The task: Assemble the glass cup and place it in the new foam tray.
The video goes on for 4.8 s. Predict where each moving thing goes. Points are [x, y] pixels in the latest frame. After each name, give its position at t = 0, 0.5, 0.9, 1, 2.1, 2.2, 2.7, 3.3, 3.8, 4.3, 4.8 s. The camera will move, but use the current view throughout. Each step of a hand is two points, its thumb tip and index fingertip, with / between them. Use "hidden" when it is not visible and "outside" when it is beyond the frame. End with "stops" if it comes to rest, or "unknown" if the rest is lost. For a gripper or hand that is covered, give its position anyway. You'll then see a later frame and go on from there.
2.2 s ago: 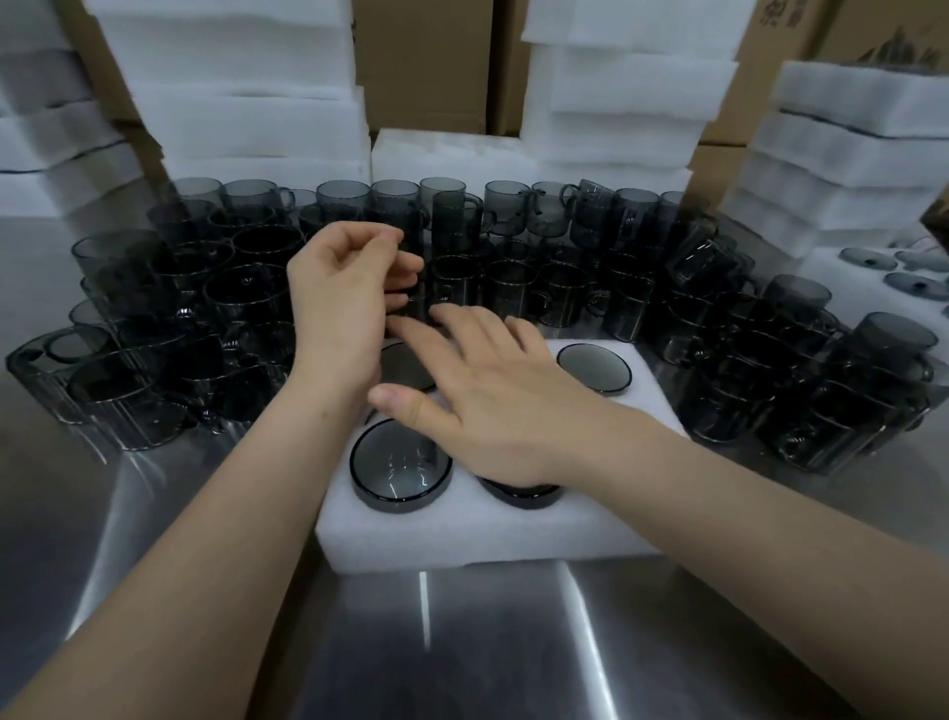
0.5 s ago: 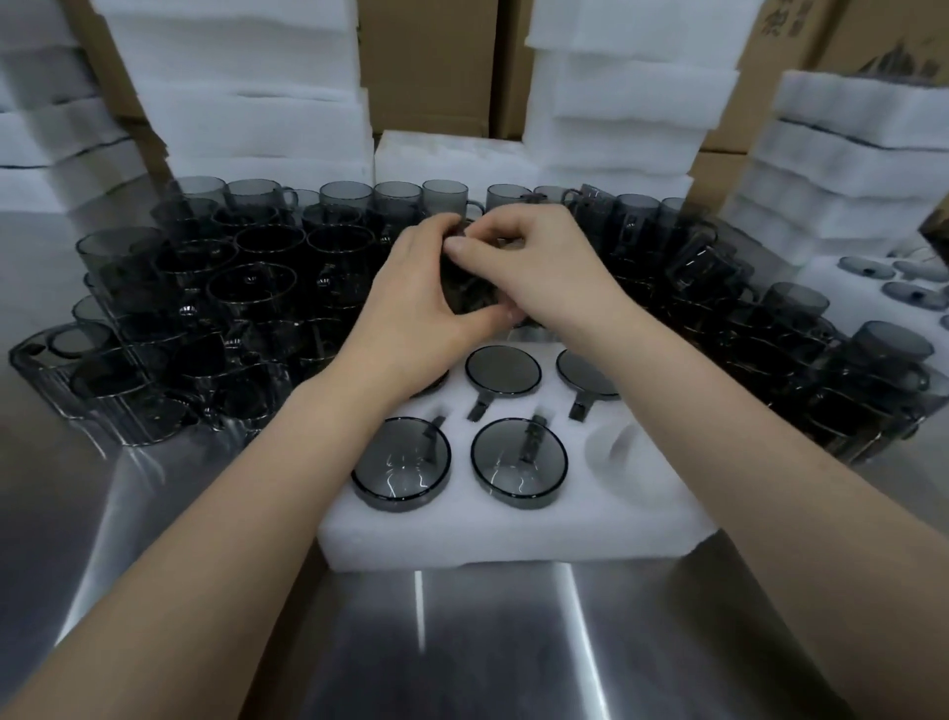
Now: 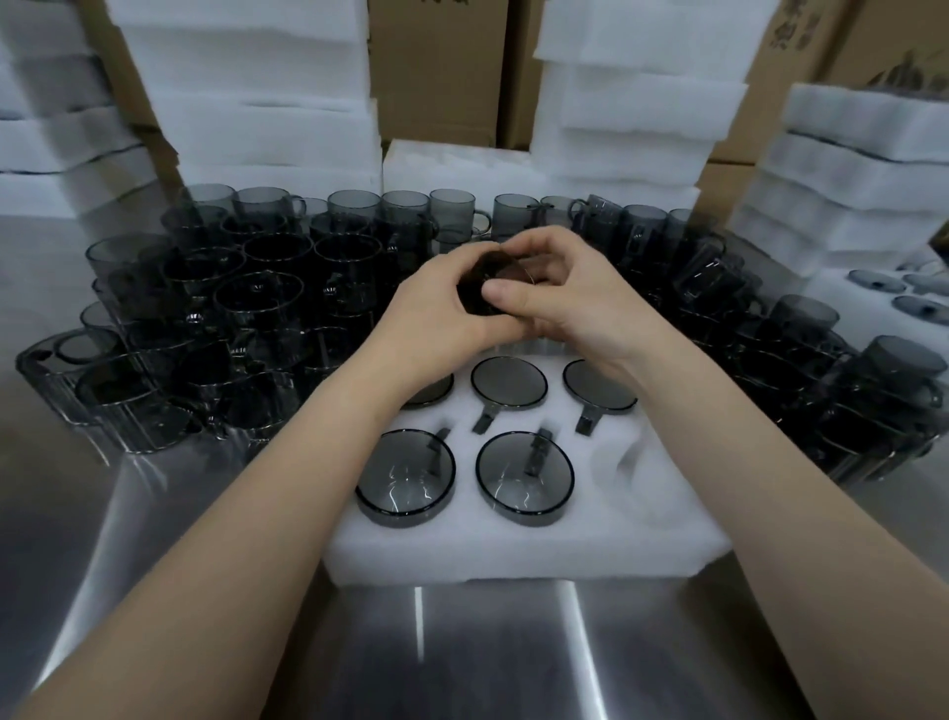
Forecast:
smoky glass cup with handle: [489, 285] [508, 295] [482, 264] [487, 272] [496, 286] [499, 294] [488, 286] [499, 289] [476, 266] [487, 259] [496, 259]
left hand: [536, 326]/[525, 252] [538, 340]/[532, 243] [518, 296]/[481, 242] [517, 308]/[490, 249] [523, 338]/[505, 238] [530, 346]/[513, 251] [526, 327]/[491, 251] [496, 338]/[508, 210] [500, 308]/[488, 242] [536, 293]/[497, 223] [522, 309]/[493, 196]
right hand: [483, 291]/[499, 253] [512, 244]/[530, 272] [506, 288]/[485, 242] [497, 294]/[495, 254] [495, 265]/[509, 253] [500, 244]/[522, 264] [503, 291]/[494, 252] [501, 242]/[483, 247] [474, 274]/[493, 211] [520, 214]/[474, 228] [525, 207]/[463, 241]

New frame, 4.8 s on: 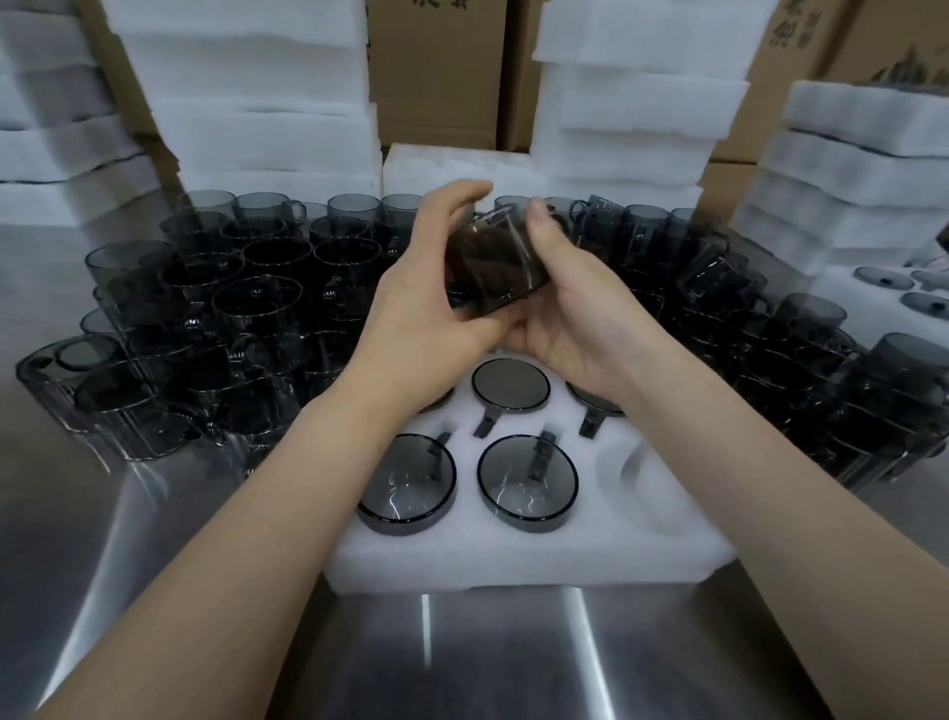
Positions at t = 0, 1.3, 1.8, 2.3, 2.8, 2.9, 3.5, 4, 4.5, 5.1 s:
smoky glass cup with handle: [495, 260] [487, 255] [491, 249] [499, 269] [500, 253] [501, 251] [516, 262] [504, 265] [503, 279] [663, 460]
left hand: [523, 310]/[491, 196] [507, 298]/[478, 211] [519, 305]/[501, 204] [546, 310]/[522, 221] [523, 312]/[499, 220] [517, 311]/[501, 208] [517, 318]/[524, 214] [529, 313]/[513, 196] [523, 322]/[528, 205] [498, 257]/[520, 254]
right hand: [524, 207]/[462, 242] [526, 220]/[504, 246] [508, 243]/[479, 225] [522, 218]/[518, 168] [540, 202]/[465, 237] [546, 198]/[458, 240] [547, 207]/[488, 224] [535, 199]/[476, 237] [512, 221]/[470, 223] [620, 494]/[612, 410]

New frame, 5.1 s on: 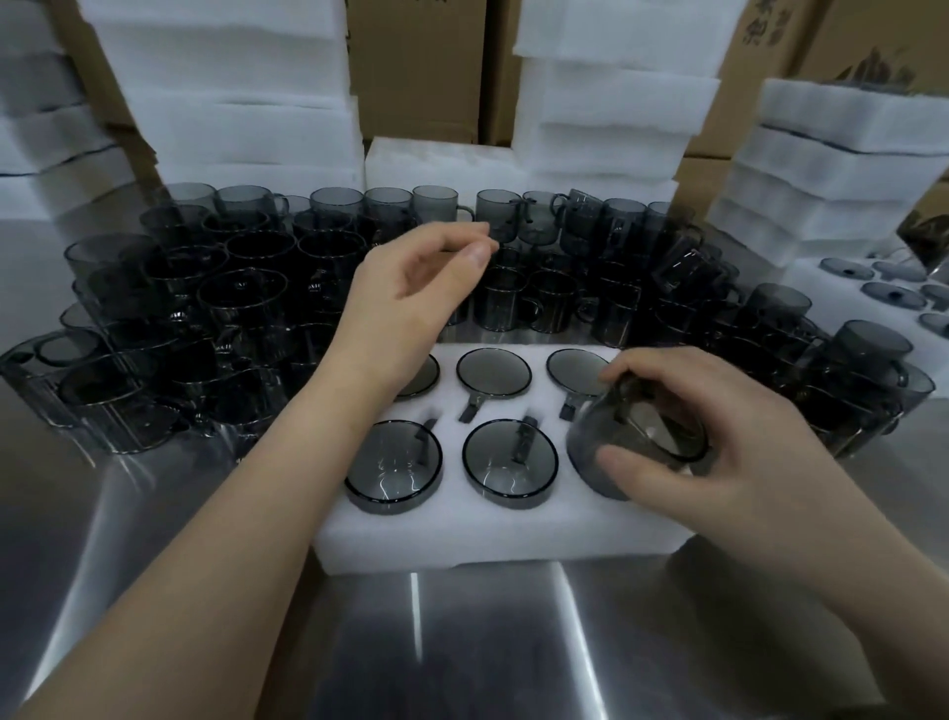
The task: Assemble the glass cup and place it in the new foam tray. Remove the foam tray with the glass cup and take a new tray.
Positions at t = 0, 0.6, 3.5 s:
smoky glass cup with handle: [635, 438] [611, 451] hidden
left hand: [480, 249]/[501, 246] [484, 273]/[504, 278] [516, 436]/[534, 439]
right hand: [595, 470]/[588, 393] [599, 476]/[565, 360] unknown

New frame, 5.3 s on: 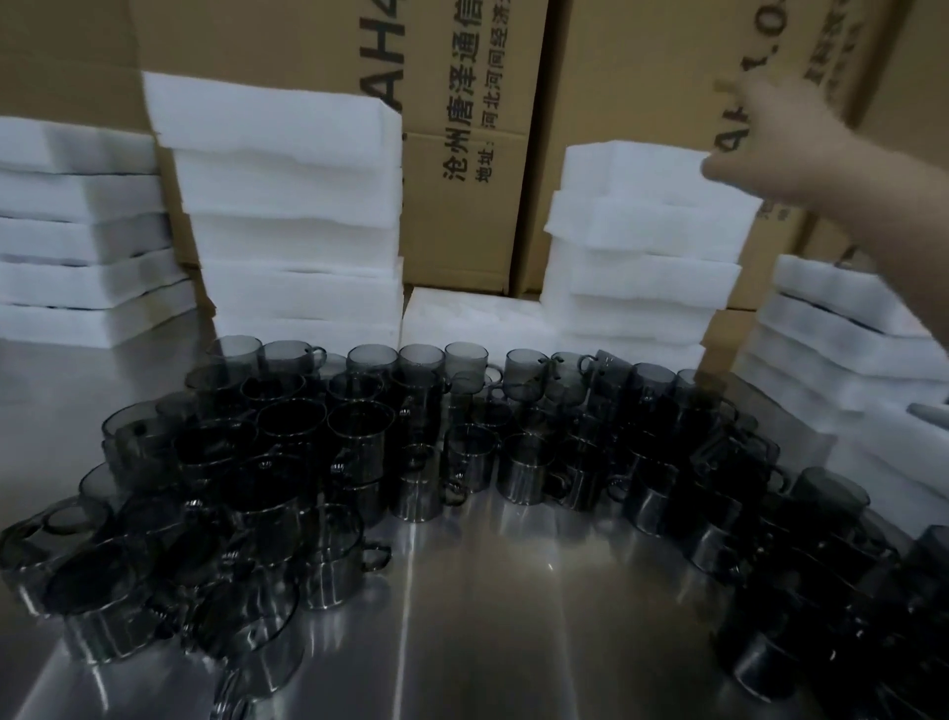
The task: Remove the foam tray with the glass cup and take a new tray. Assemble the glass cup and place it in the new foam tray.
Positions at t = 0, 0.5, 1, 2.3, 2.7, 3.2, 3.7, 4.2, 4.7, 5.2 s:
white six-slot foam tray: [657, 175] hidden hidden outside outside stops
smoky glass cup with handle: [731, 462] [731, 462] [731, 462] [726, 440] [541, 477] [514, 477] [529, 468] [544, 501] [520, 484] [495, 489]

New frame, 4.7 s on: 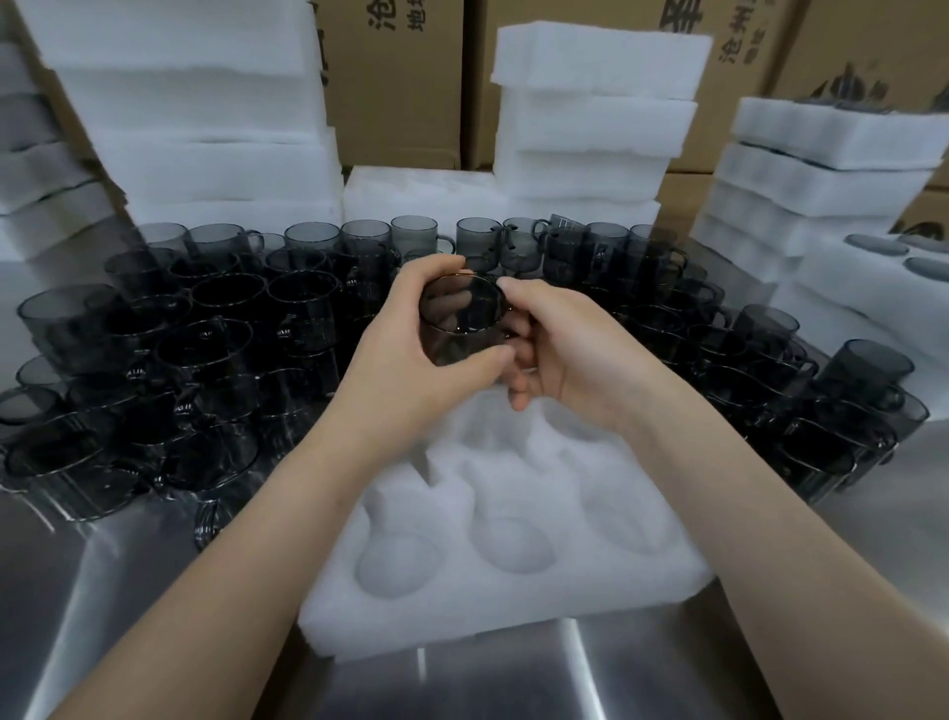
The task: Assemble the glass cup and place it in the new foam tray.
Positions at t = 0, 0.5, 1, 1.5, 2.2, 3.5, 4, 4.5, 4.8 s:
smoky glass cup with handle: [463, 318] [434, 315] [464, 325] [483, 337] [482, 337] [493, 313] [483, 330] stops
left hand: [512, 358]/[475, 267] [455, 299]/[471, 283] [510, 371]/[469, 284] [503, 388]/[490, 287] [505, 383]/[496, 289] [520, 374]/[506, 267] [519, 364]/[487, 247] [522, 359]/[456, 226] [511, 363]/[488, 241]
right hand: [491, 282]/[518, 329] [488, 291]/[467, 302] [517, 235]/[521, 326] [488, 298]/[497, 289] [488, 276]/[512, 298] [518, 252]/[450, 264] [496, 263]/[459, 306] [507, 266]/[475, 278] [506, 261]/[507, 288]

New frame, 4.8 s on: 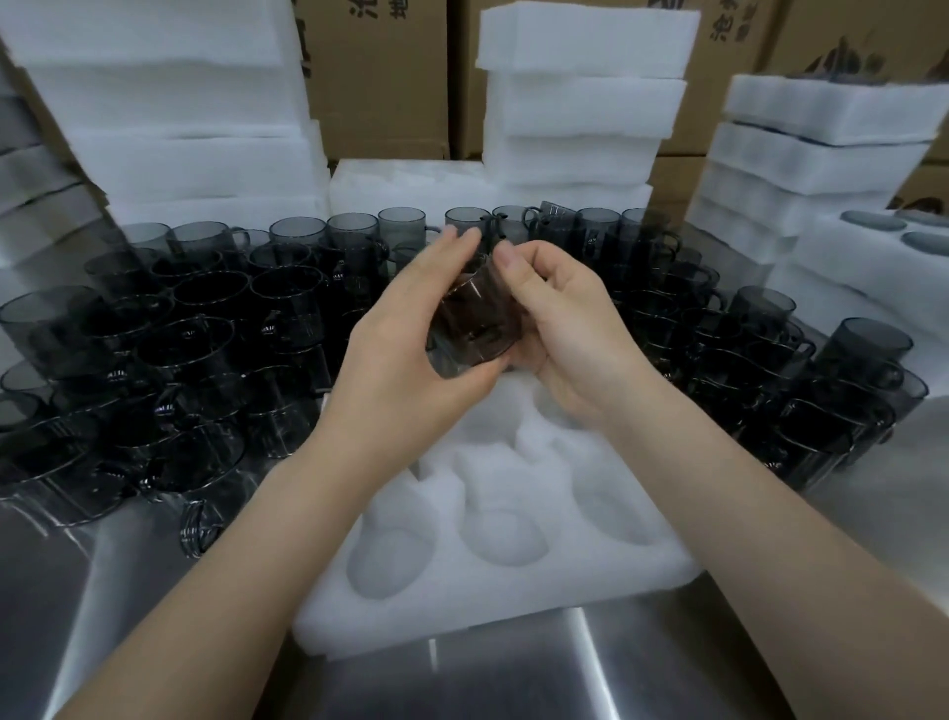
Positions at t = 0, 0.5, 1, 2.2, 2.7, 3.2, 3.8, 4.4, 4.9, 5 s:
smoky glass cup with handle: [473, 315] [421, 283] [437, 278] [483, 309] [433, 277] [384, 343] [370, 408] [363, 427] [374, 428] [373, 431]
left hand: [499, 353]/[470, 228] [458, 317]/[414, 232] [473, 323]/[421, 217] [483, 371]/[467, 276] [443, 334]/[413, 242] [412, 364]/[375, 287] [344, 436]/[388, 362] [368, 433]/[387, 391] [397, 447]/[405, 392] [424, 444]/[416, 377]
right hand: [490, 249]/[492, 276] [488, 261]/[476, 298] [479, 272]/[469, 260] [473, 320]/[448, 246] [503, 288]/[524, 333] [448, 322]/[407, 260] [377, 368]/[362, 354] [368, 373]/[384, 381] [457, 298]/[440, 298] [476, 298]/[471, 278]

